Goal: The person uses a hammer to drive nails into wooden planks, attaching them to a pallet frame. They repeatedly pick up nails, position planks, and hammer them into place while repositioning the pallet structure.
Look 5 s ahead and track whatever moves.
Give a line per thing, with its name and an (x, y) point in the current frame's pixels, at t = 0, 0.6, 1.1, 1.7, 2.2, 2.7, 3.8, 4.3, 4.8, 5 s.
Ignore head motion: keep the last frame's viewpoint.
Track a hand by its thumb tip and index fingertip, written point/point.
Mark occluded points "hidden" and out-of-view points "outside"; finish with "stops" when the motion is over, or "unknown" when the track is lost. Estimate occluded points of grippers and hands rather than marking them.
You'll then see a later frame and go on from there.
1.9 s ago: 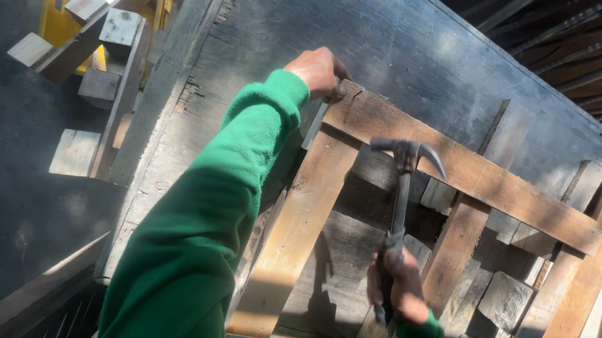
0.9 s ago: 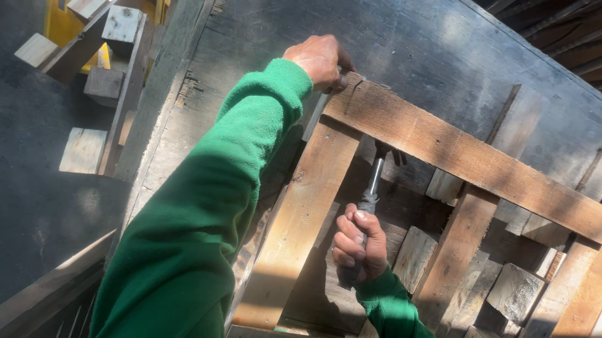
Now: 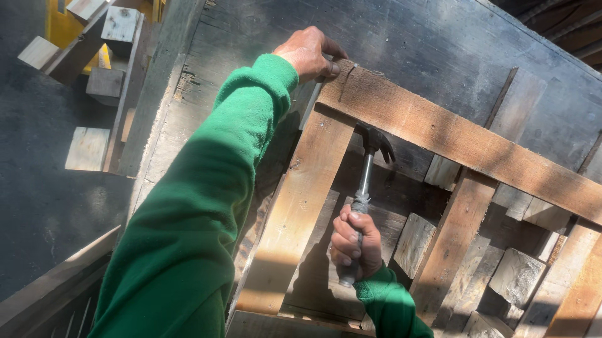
claw hammer: (363, 188) (378, 224) (380, 173) (381, 168) (386, 137) (443, 168) (385, 153) (468, 223) (468, 247) (449, 239)
handful of nails: hidden hidden hidden hidden hidden hidden hidden (273, 96) (411, 210) (427, 211)
left hand: (336, 69)/(342, 56) (337, 72)/(341, 60) (335, 74)/(339, 63) (305, 62)/(299, 64) (293, 59)/(290, 60) (299, 58)/(293, 62) (289, 60)/(288, 60) (263, 77)/(273, 79) (410, 193)/(419, 183) (429, 191)/(441, 185)
right hand: (347, 212)/(342, 216) (352, 265)/(353, 264) (380, 202)/(362, 211) (378, 199)/(368, 207) (397, 164)/(391, 172) (441, 167)/(438, 173) (386, 202)/(382, 205) (473, 253)/(496, 255) (470, 287)/(470, 281) (461, 278)/(454, 271)

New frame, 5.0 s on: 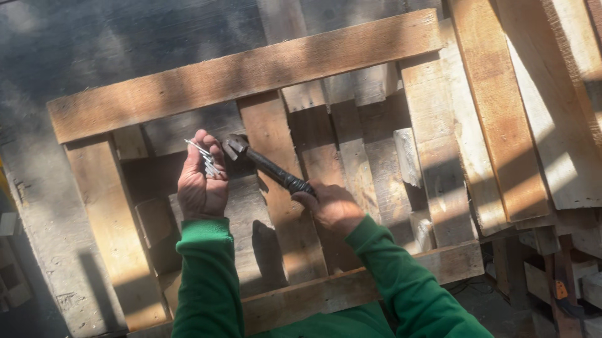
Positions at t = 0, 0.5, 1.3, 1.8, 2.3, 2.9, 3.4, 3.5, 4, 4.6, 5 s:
claw hammer: (270, 168) (341, 138) (322, 89) (392, 21) (337, 154) (288, 124) (373, 102) (504, 122) (385, 25) (341, 95) (343, 224)
handful of nails: (208, 161) (244, 104) (225, 60) (214, 35) hidden hidden (216, 26) (214, 24) (203, 18) hidden hidden
left hand: (187, 145)/(199, 134) (237, 88)/(236, 90) (283, 49)/(283, 46) (220, 18)/(223, 20) (265, 46)/(262, 48) (269, 39)/(266, 42) (222, 7)/(221, 15) (216, 7)/(213, 12) (202, 10)/(207, 14) (205, 16)/(211, 19) (183, 29)/(188, 28)
right hand: (298, 196)/(308, 191) (344, 174)/(343, 179) (328, 132)/(332, 141) (350, 96)/(345, 100) (347, 188)/(353, 193) (319, 149)/(336, 138) (382, 145)/(373, 153) (446, 128)/(428, 131) (397, 107)/(384, 112) (342, 128)/(344, 135) (349, 259)/(352, 259)

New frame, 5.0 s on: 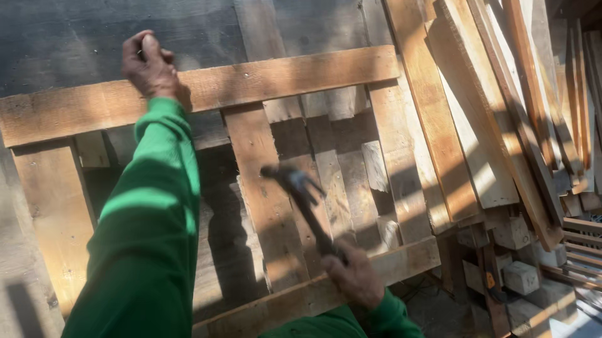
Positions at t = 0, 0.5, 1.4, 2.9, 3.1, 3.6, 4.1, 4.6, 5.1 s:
claw hammer: (315, 225) (322, 277) outside hidden hidden hidden hidden hidden hidden
pale tan wooden plank: (494, 122) (494, 122) (494, 122) (494, 122) (494, 122) (472, 76) (475, 82) (436, 120) (333, 210)
grey-brown wooden plank: hidden hidden hidden hidden hidden hidden hidden (558, 113) (389, 193)
left hand: (144, 40)/(149, 39) outside outside (448, 319)/(443, 277) (437, 256)/(436, 228) (417, 232)/(414, 213) (431, 213)/(430, 196) (479, 179)/(454, 151) (381, 188)/(371, 182)
right hand: (324, 256)/(325, 256) (347, 304)/(345, 295) outside (497, 242)/(511, 226) (507, 186)/(561, 164) (526, 149)/(547, 131) (524, 149)/(539, 140) (509, 172)/(527, 174) (503, 179)/(509, 167)

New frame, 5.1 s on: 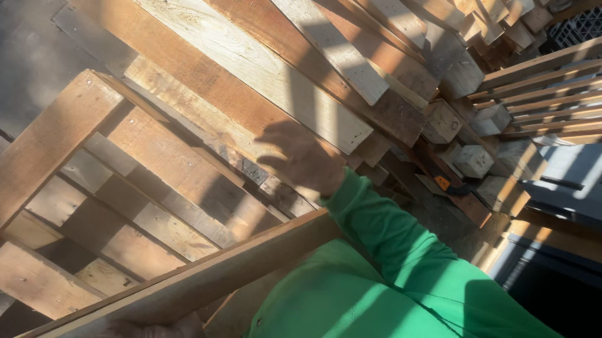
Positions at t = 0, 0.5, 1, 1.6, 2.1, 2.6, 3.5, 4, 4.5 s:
pale tan wooden plank: (193, 286) outside outside outside outside outside outside outside outside
grey-brown wooden plank: (179, 275) outside outside outside outside outside outside outside outside
orange plank with bent nails: (315, 61) (229, 32) (226, 52) (53, 269) outside outside outside outside outside
left hand: (134, 308)/(147, 285) (156, 330)/(153, 331) (171, 277)/(148, 279) (174, 281)/(151, 282) outside outside outside outside outside
right hand: (268, 165)/(264, 144) (322, 117)/(318, 74) (320, 106)/(324, 94) (167, 213)/(162, 211) (120, 323)/(87, 313) outside outside outside outside

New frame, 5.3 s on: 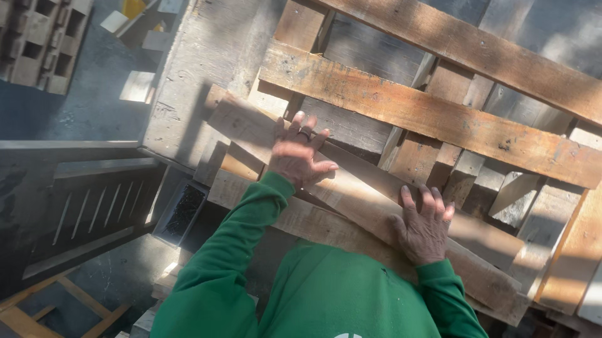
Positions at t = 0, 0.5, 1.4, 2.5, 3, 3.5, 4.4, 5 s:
claw hammer: hidden hidden hidden (222, 270) (234, 290) outside (578, 181) (562, 179)
pale tan wooden plank: (357, 202) (340, 185) (365, 207) hidden (367, 212) stops
grey-brown wooden plank: (367, 177) (353, 158) hidden hidden (391, 188) stops
orange plank with bent nails: (423, 115) (423, 115) (423, 115) (423, 115) (423, 115) (423, 115) (456, 129) (450, 131)
left hand: (341, 167)/(326, 132) (387, 116)/(379, 117) (413, 213)/(411, 199) (226, 287)/(218, 284) (259, 316)/(269, 315) (549, 255)/(534, 262) (525, 130)/(517, 107) (507, 136)/(508, 113)
right hand: (392, 215)/(407, 189) (394, 216)/(414, 190) (391, 242)/(397, 215) (243, 315)/(239, 306) outside outside (568, 100)/(563, 109) (535, 113)/(530, 125)

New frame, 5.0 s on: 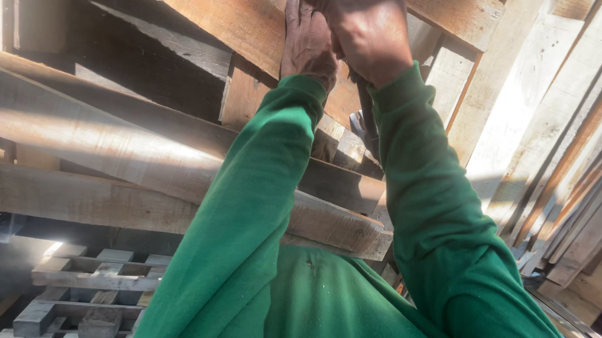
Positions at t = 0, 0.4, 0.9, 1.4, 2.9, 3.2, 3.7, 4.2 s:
claw hammer: (365, 103) (424, 132) (376, 89) (317, 40) (309, 40) (484, 111) (385, 89) (293, 60)
orange plank with bent nails: (263, 42) (274, 45) (270, 43) (254, 32) (253, 30) (272, 50) (270, 38) (256, 42)
left hand: (336, 44)/(334, 11) (343, 32)/outside (337, 28)/outside (344, 37)/outside (352, 23)/outside (341, 33)/outside (333, 19)/outside (340, 13)/outside
right hand: (325, 14)/(325, 32) (424, 81)/(430, 84) outside/(347, 7) (293, 60)/(310, 32) (274, 101)/(289, 70) (458, 63)/(468, 52) (348, 41)/(362, 39) (264, 79)/(284, 50)

